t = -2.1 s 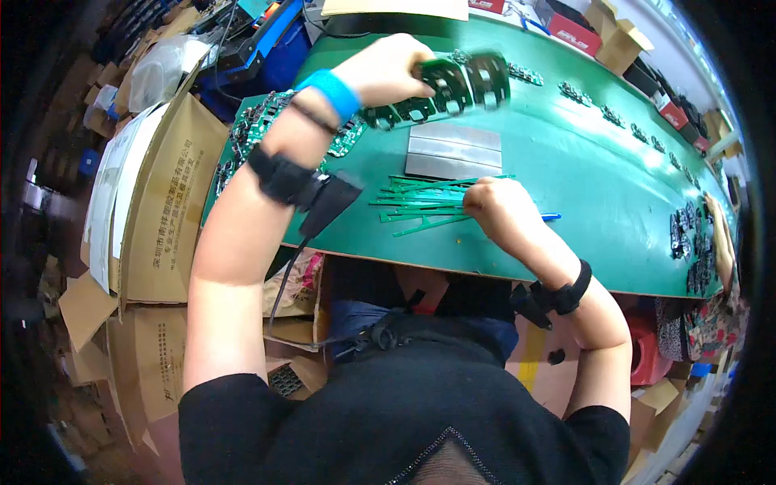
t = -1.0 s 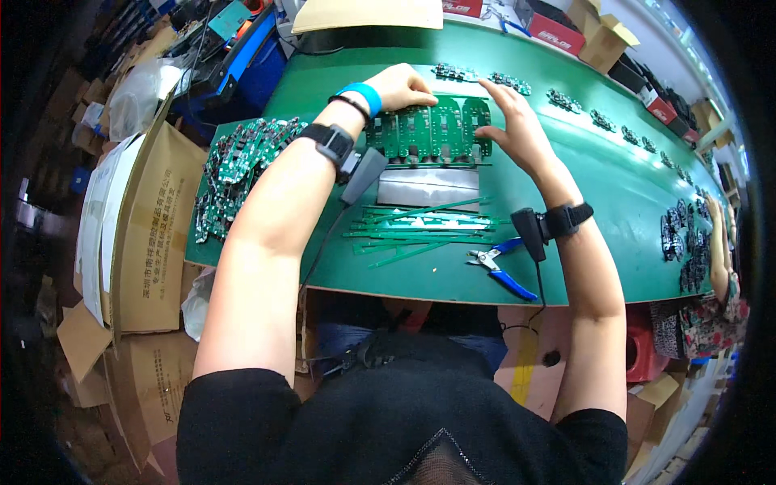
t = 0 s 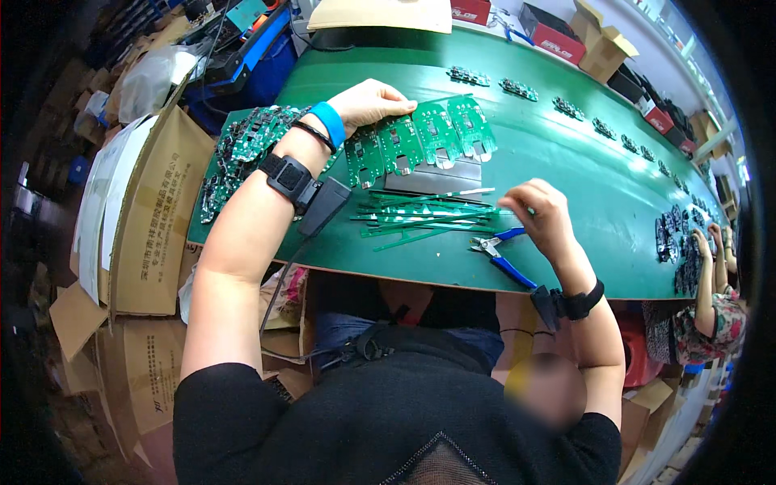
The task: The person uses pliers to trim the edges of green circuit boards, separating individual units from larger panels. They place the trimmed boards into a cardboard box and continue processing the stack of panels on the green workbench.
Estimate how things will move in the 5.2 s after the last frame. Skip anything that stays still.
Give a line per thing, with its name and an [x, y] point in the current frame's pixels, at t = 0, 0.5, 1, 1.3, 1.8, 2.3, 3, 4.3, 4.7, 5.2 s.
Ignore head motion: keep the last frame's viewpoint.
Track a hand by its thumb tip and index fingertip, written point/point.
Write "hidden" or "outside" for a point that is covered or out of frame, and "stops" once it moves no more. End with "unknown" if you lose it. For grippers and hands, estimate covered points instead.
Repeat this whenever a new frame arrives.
small green circuit board: hidden hidden hidden hidden [412, 50] [426, 69] stops
small green circuit board: hidden hidden hidden hidden [390, 73] [384, 72] [368, 69] stops
small green circuit board: hidden hidden hidden hidden [498, 117] [506, 136] [481, 135] [316, 70] stops
small green circuit board: hidden hidden hidden hidden [521, 152] [526, 182] [509, 184] [351, 73] [256, 103] [259, 110]
left hand: [418, 107]/[410, 118] [429, 107]/[427, 105] [421, 128]/[422, 121] [415, 108]/[409, 112] [394, 38]/[394, 45] [372, 43]/[366, 51] [493, 152]/[498, 127] [353, 89]/[353, 64] [262, 105]/[258, 92] [259, 88]/[252, 108]
right hand: [505, 203]/[509, 189] [471, 132]/[476, 122] [456, 136]/[464, 127] [445, 118]/[453, 121] [508, 111]/[503, 103] [511, 143]/[509, 137] [498, 138]/[496, 125] [494, 135]/[494, 131] [478, 132]/[481, 130] [473, 162]/[471, 155]

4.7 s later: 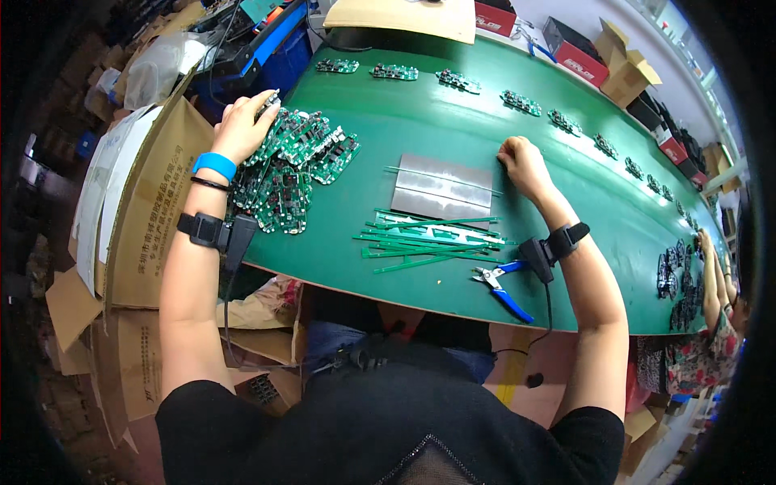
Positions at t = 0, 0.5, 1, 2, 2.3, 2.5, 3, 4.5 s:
blue-handled cutting pliers: [501, 283] [501, 283] [501, 283] [339, 214] [331, 222] stops
bunch of green edge strips: [430, 239] [430, 239] [430, 239] [430, 239] [430, 239] [411, 241] [420, 236] [433, 267]
left hand: [276, 104]/[272, 90] [273, 86]/[265, 105] [275, 97]/[263, 79] [381, 305]/[389, 311] [391, 304]/[404, 304] [420, 307]/[433, 301] [397, 301]/[390, 298] [445, 302]/[464, 291]
right hand: [503, 155]/[505, 152] [496, 189]/[495, 181] [505, 239]/[518, 206] [343, 231]/[352, 207] [342, 250]/[363, 195] [407, 213]/[435, 172] [438, 255]/[452, 212] [457, 289]/[461, 256]

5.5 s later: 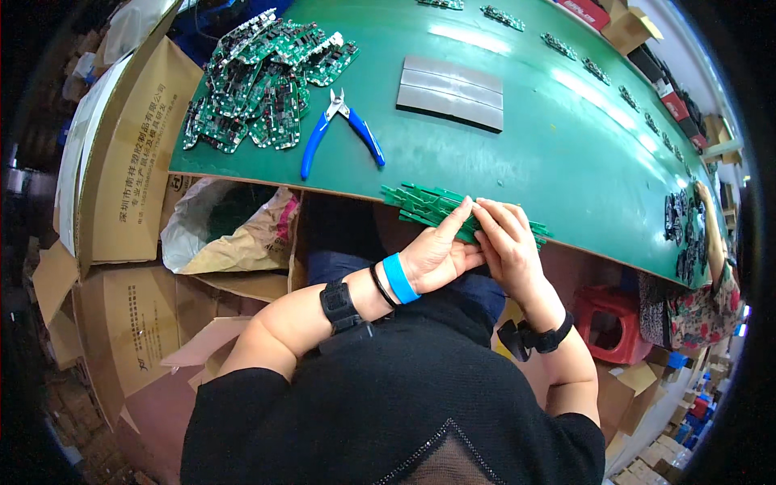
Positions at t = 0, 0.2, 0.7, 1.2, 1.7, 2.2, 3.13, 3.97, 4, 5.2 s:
stack of green circuit board panels: [253, 339] [253, 339] [253, 339] [253, 339] [253, 339] [253, 339] [253, 339] [275, 324] [275, 325] [249, 417]
bunch of green edge strips: [461, 212] [454, 237] [195, 270] hidden hidden hidden hidden hidden hidden hidden
open cardboard box: [212, 354] [212, 354] [212, 354] [212, 354] [248, 367] [259, 378] [288, 366] stops
left hand: [462, 198]/[489, 205] [459, 218]/[488, 227] [213, 238]/[244, 218] [197, 231]/[211, 221] [306, 327]/[308, 344] [303, 344]/[299, 356] [312, 321]/[311, 326] [313, 308]/[307, 329] [314, 310]/[308, 330] [289, 409]/[285, 391]
right hand: [479, 235]/[476, 205] [475, 256]/[472, 229] [251, 261]/[217, 239] [277, 246]/[269, 241] [474, 228]/[469, 211] [491, 237]/[467, 228] [490, 129]/[474, 95] [533, 128]/[534, 81] [531, 127]/[533, 81] [500, 157]/[478, 113]

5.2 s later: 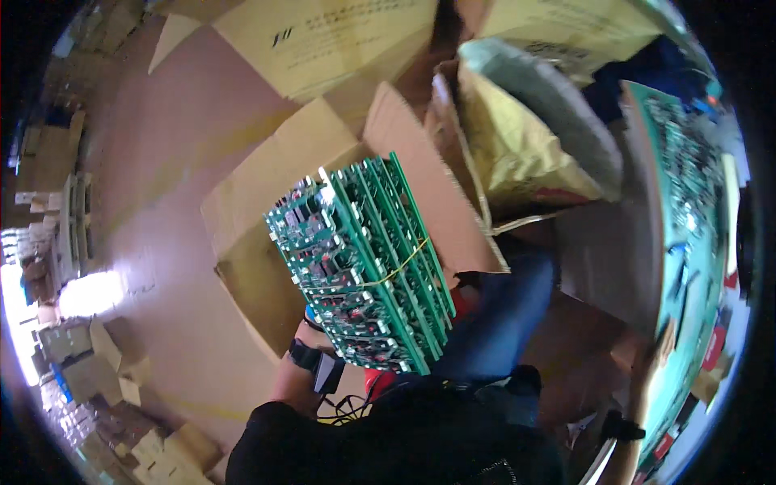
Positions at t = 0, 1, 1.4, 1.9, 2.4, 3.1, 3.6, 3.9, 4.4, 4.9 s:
stack of green circuit board panels: [361, 264] [661, 438] [671, 413] [672, 410] [673, 399] [665, 408] stops
left hand: [319, 278]/[347, 262] [678, 411]/[676, 351] [674, 404]/[659, 355] [668, 397]/[656, 375] [664, 409]/[657, 401] [422, 298]/[410, 282] [444, 301]/[427, 293] [505, 284]/[487, 276] [659, 252]/[657, 245] [652, 249]/[653, 229]
right hand: [647, 344]/[672, 317] [652, 436]/[654, 418] [683, 411]/[685, 398] [691, 405]/[688, 399] [667, 419]/[664, 406] [531, 375]/[521, 364] [554, 411]/[545, 403] [551, 421]/[545, 410] [440, 483]/[433, 480] [430, 449]/[427, 444]

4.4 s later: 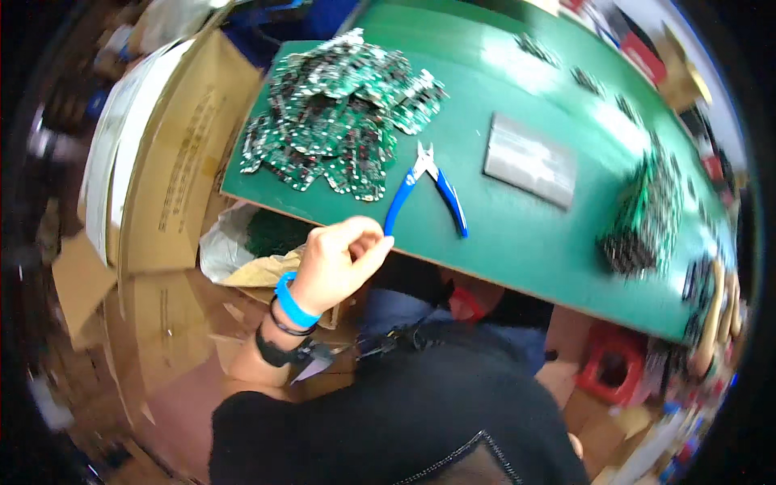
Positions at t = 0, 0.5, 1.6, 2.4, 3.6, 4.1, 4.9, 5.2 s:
blue-handled cutting pliers: [426, 184] [426, 184] [426, 184] [426, 184] [399, 173] [535, 207] [543, 260] [569, 265]
stack of green circuit board panels: [643, 218] [643, 218] [643, 218] [643, 218] [643, 218] [643, 218] [638, 213] [652, 238]
left hand: [387, 242]/[381, 237] [400, 222]/[375, 217] [366, 198]/[337, 197] [484, 369]/[494, 357] [392, 209]/[370, 199] [510, 248]/[502, 247] [650, 205]/[630, 205] [660, 243]/[632, 234]
right hand: [536, 434]/[532, 433] [482, 434]/[482, 430] [545, 369]/[548, 367] [542, 332]/[539, 334] [560, 339]/[559, 344] [517, 267]/[557, 201] [556, 222]/[526, 210] [584, 240]/[569, 229]

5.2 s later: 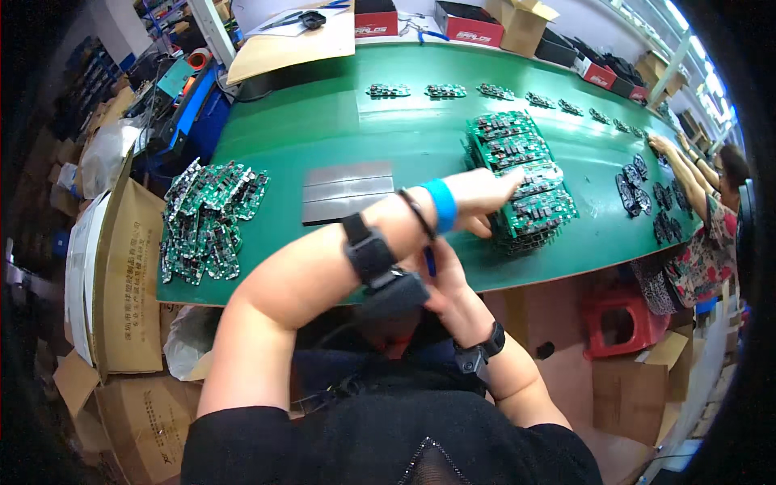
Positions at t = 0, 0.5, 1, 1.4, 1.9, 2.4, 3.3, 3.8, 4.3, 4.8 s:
blue-handled cutting pliers: [429, 257] [459, 223] [470, 224] [454, 247] [432, 249] [441, 248] [427, 242] [427, 242] hidden hidden
left hand: [523, 177]/[503, 191] [494, 184]/[499, 117] unknown
right hand: [432, 227]/[404, 227] [481, 222]/[445, 202] [487, 221]/[459, 203] [444, 260]/[453, 226] [435, 265]/[446, 230] [445, 260]/[449, 224] [471, 287]/[464, 277] [536, 396]/[542, 390] [507, 377]/[506, 381] [525, 365]/[522, 365]

